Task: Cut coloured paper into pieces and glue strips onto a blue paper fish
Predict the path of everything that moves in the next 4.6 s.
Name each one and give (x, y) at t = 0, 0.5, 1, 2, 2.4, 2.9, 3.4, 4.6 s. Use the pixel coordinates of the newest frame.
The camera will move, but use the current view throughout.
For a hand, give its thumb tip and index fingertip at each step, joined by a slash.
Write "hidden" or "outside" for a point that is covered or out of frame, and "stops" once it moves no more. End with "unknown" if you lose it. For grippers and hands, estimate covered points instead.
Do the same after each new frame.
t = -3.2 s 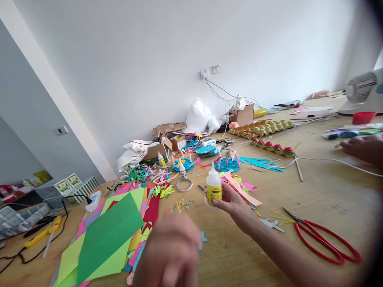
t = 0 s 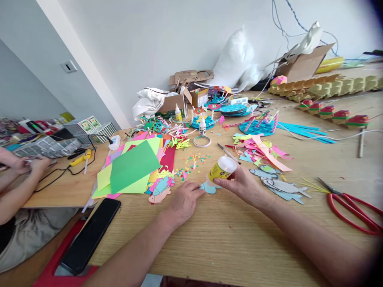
white glue bottle with yellow label: (220, 171) (216, 172) (209, 170) (212, 168) (222, 160) (220, 164) (222, 163) (218, 165)
left hand: (197, 194)/(210, 193) (200, 197)/(213, 195) (203, 198)/(211, 194) (201, 198)/(210, 195) (204, 197)/(204, 192) (202, 189)/(203, 193) (163, 262)/(155, 276) (187, 234)/(199, 230)
right hand: (213, 180)/(214, 174) (209, 182)/(214, 174) (206, 182)/(209, 176) (207, 181)/(208, 177) (213, 168)/(214, 163) (212, 173)/(214, 167) (214, 170)/(215, 162) (210, 176)/(210, 170)

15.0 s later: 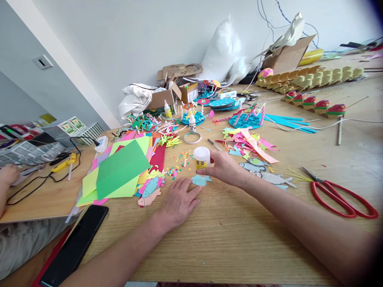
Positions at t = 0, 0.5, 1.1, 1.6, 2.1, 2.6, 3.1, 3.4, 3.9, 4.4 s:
white glue bottle with yellow label: (202, 159) (202, 160) (201, 165) (195, 166) (200, 167) (204, 168) (205, 168) (203, 168) (203, 159) (202, 158)
right hand: (197, 171)/(199, 161) (196, 171)/(199, 163) (197, 178)/(200, 170) (190, 178)/(193, 168) (197, 179)/(200, 170) (198, 180)/(200, 171) (199, 180)/(203, 171) (197, 180)/(201, 171) (198, 170)/(202, 162) (196, 169)/(199, 161)

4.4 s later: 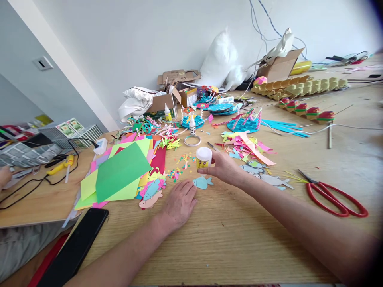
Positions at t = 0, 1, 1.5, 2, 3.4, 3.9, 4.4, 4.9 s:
white glue bottle with yellow label: (203, 160) (201, 163) (197, 162) (205, 160) (207, 168) (201, 168) (204, 164) (202, 163)
right hand: (198, 171)/(200, 163) (196, 174)/(199, 165) (193, 173)/(196, 164) (200, 171)/(202, 162) (201, 179)/(204, 171) (198, 179)/(201, 170) (198, 175)/(201, 167) (196, 175)/(199, 166)

